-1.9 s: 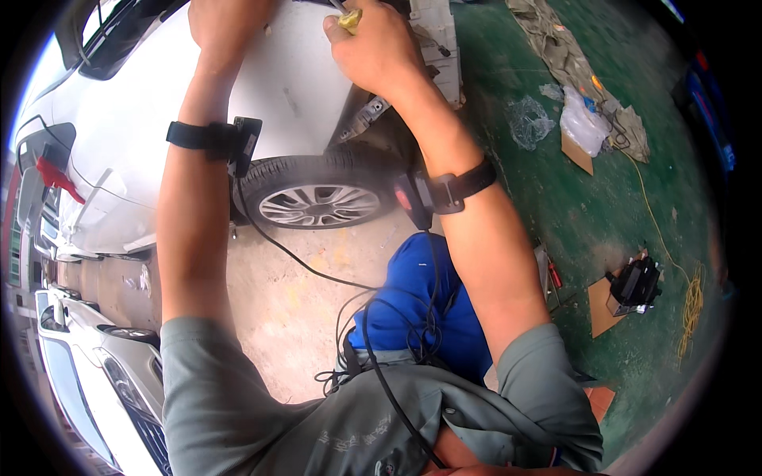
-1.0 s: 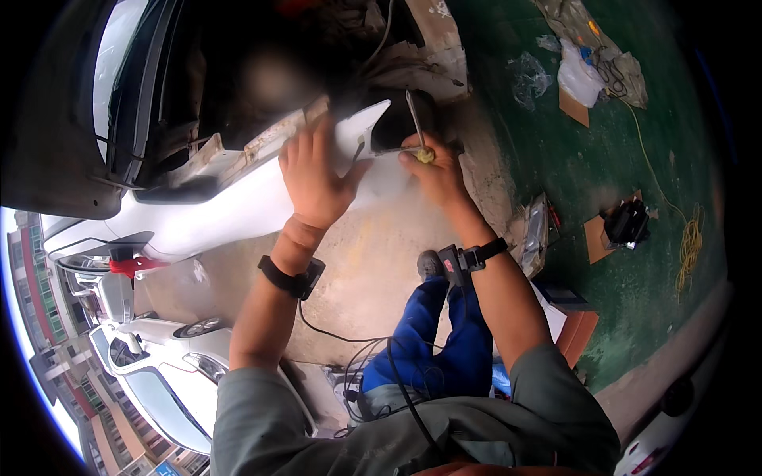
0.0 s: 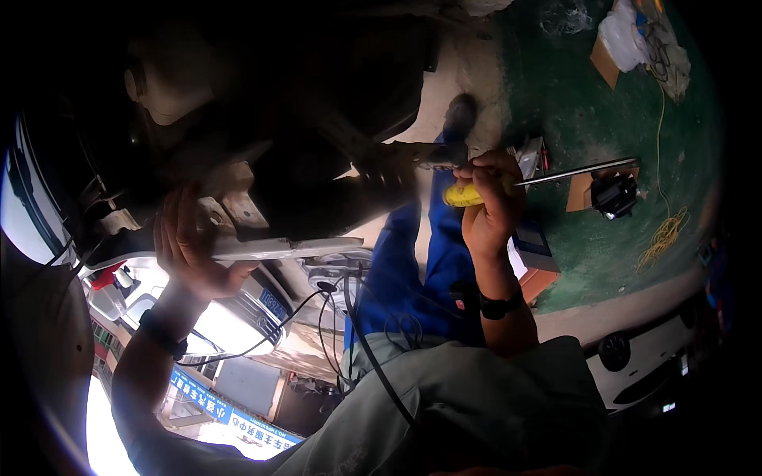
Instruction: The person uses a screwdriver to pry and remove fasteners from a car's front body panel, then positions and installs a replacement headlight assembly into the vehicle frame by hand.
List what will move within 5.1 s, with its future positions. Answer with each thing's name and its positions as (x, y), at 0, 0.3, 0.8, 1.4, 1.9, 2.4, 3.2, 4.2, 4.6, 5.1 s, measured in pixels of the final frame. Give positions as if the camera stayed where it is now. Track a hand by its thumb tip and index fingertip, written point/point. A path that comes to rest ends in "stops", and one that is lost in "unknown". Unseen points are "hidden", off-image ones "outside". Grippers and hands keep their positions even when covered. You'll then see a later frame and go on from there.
yellow-handled screwdriver: (530, 182) (515, 150) (482, 137) (478, 139) (474, 138) (473, 140) (440, 181) (534, 257) (565, 298) (568, 285)
left hand: (254, 259)/(194, 196) (253, 265)/(193, 197) (247, 269)/(193, 201) (241, 263)/(194, 201) (244, 269)/(194, 203) (246, 273)/(192, 203) (249, 246)/(194, 185) (259, 216)/(197, 161) (257, 198)/(199, 146) (215, 166)/(189, 136)
right hand: (478, 172)/(477, 162) (467, 156)/(467, 147) (445, 158)/(446, 152) (440, 162)/(445, 160) (439, 162)/(442, 158) (439, 157)/(444, 157) (417, 193)/(417, 191) (544, 241)/(541, 238) (578, 286)/(573, 286) (579, 277)/(577, 269)

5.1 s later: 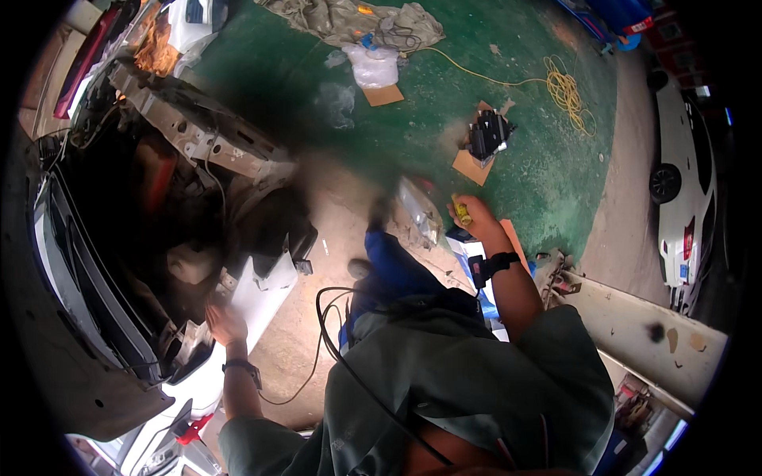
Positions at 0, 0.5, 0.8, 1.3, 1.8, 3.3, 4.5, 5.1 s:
yellow-handled screwdriver: (461, 211) (492, 198) (499, 194) (490, 194) (444, 194) hidden hidden hidden
headlight assembly with black housing: (488, 134) (488, 134) (488, 134) (488, 134) (488, 134) (490, 128) (446, 99) (365, 111)
left hand: (227, 306)/(209, 300) (218, 311)/(211, 304) (214, 269)/(211, 273) (254, 88)/(248, 92) (314, 20)/(305, 24) (454, 27)/(452, 28) (457, 92)/(456, 96) (366, 62)/(367, 75)
right hand: (456, 199)/(453, 198) (495, 186)/(490, 186) (503, 186)/(498, 185) (495, 193)/(489, 191) (442, 190)/(445, 194) (491, 121)/(487, 123) (456, 109)/(447, 104) (326, 95)/(349, 103)

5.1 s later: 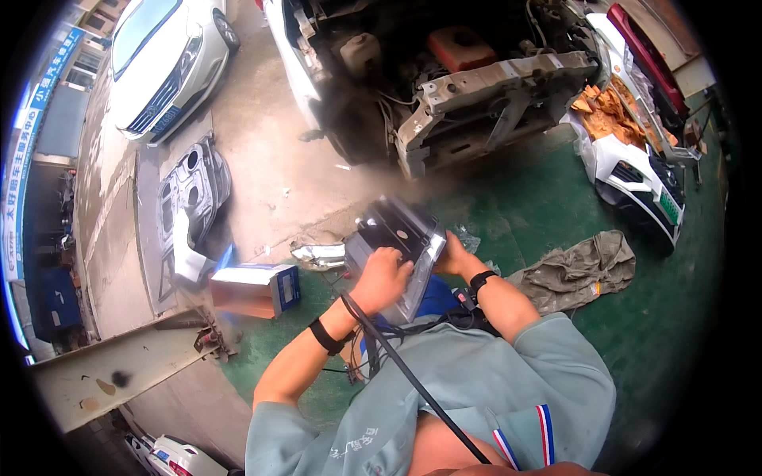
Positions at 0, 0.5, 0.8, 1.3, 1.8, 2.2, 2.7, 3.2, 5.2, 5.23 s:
headlight assembly with black housing: (399, 252) (419, 193) (418, 180) (396, 164) (383, 130) (405, 91) (364, 84) (343, 92) (387, 177) (387, 175)
left hand: (407, 266)/(399, 261) (368, 265)/(369, 252) (334, 219)/(337, 206) (289, 149)/(297, 147) (282, 114)/(297, 121) (312, 118)/(336, 117) (327, 116)/(359, 113) (292, 116)/(355, 116) (316, 167)/(334, 161) (316, 164)/(334, 158)
right hand: (435, 231)/(424, 248) (458, 168)/(431, 169) (470, 149)/(442, 141) (486, 139)/(458, 125) (511, 101)/(483, 81) (506, 40)/(495, 27) (376, 16)/(383, 16) (339, 21)/(360, 25) (506, 140)/(508, 139) (506, 142)/(507, 140)

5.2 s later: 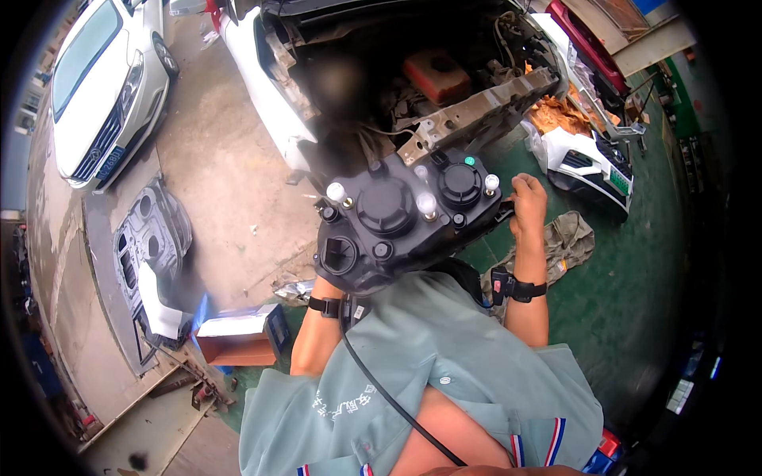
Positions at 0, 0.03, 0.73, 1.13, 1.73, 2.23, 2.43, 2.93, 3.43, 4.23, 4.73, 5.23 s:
headlight assembly with black housing: (407, 219) (406, 216) (381, 191) (386, 196) (376, 186) (374, 176) (373, 173) (372, 168) (370, 172) (378, 174) (380, 193) (367, 186)
left hand: (330, 215)/(350, 207) (329, 212)/(348, 204) (328, 188)/(347, 181) (338, 201)/(355, 195) (329, 193)/(343, 186) (319, 191)/(332, 186) (319, 189)/(332, 184) (318, 188)/(331, 182) (328, 196)/(341, 185) (332, 200)/(343, 191) (322, 198)/(338, 193) (313, 202)/(328, 198)
right hand: (514, 178)/(512, 174) (512, 178)/(511, 175) (466, 166)/(474, 165) (458, 170)/(465, 169) (447, 160)/(454, 159) (442, 156)/(447, 146) (441, 150)/(447, 142) (439, 145)/(447, 133) (370, 131)/(385, 125) (383, 123)/(392, 129) (414, 153)/(419, 146) (439, 176)/(433, 182)

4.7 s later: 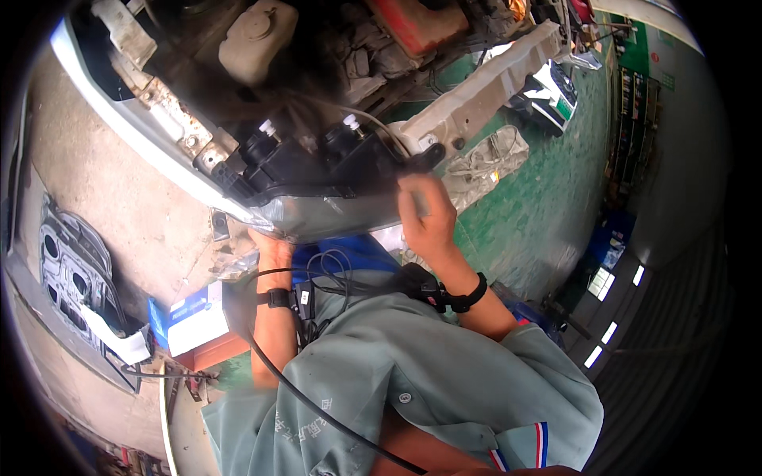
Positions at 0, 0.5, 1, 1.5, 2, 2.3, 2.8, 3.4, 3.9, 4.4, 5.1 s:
headlight assembly with black housing: (327, 184) (314, 189) (319, 188) (327, 184) (339, 172) (321, 174) (298, 191) (302, 192) (301, 195) (310, 191) (310, 183)
left hand: (253, 208)/(271, 195) (241, 211)/(258, 202) (245, 206)/(262, 198) (242, 206)/(264, 191) (263, 200)/(275, 187) (269, 194)/(272, 183) (243, 205)/(276, 178) (238, 195)/(265, 176) (238, 201)/(261, 174) (235, 200)/(263, 175) (235, 208)/(262, 178)
right hand: (406, 195)/(412, 182) (416, 179)/(404, 180) (420, 175)/(408, 170) (421, 170)/(408, 168) (437, 181)/(432, 182) (360, 159)/(362, 136) (245, 185)/(261, 106) (246, 185)/(265, 105) (255, 188)/(256, 110) (252, 186)/(260, 107) (238, 194)/(258, 116)

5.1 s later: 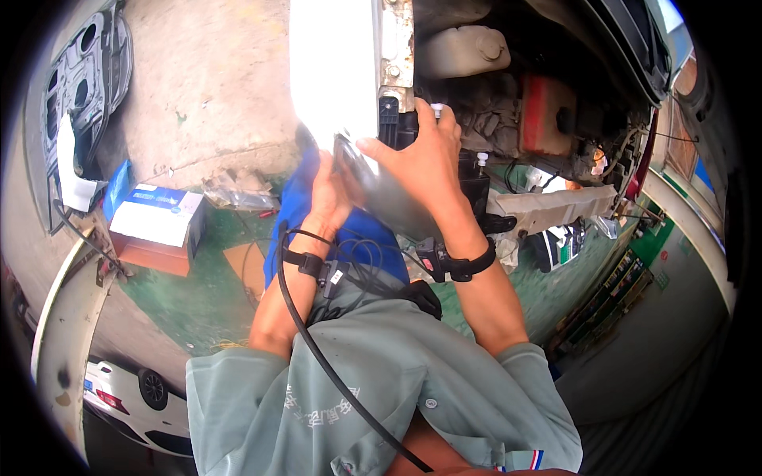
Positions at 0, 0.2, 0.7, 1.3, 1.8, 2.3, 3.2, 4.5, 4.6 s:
small metal bolt: hidden hidden hidden (610, 18) (599, 2) (437, 112) (397, 101) (393, 84) (395, 85)
left hand: (320, 151)/(353, 146) (320, 148)/(351, 144) (317, 149)/(346, 137) (307, 150)/(335, 141) (311, 150)/(340, 138) (318, 147)/(345, 140) (327, 144)/(359, 142) (328, 141)/(367, 142) (330, 141)/(368, 143)
right hand: (364, 146)/(424, 103) (364, 145)/(424, 103) (365, 147)/(420, 103) (614, 20)/(612, 20) (603, 2)/(606, 4) (445, 105)/(435, 94) (401, 103)/(401, 90) (403, 99)/(412, 98) (404, 99)/(414, 97)

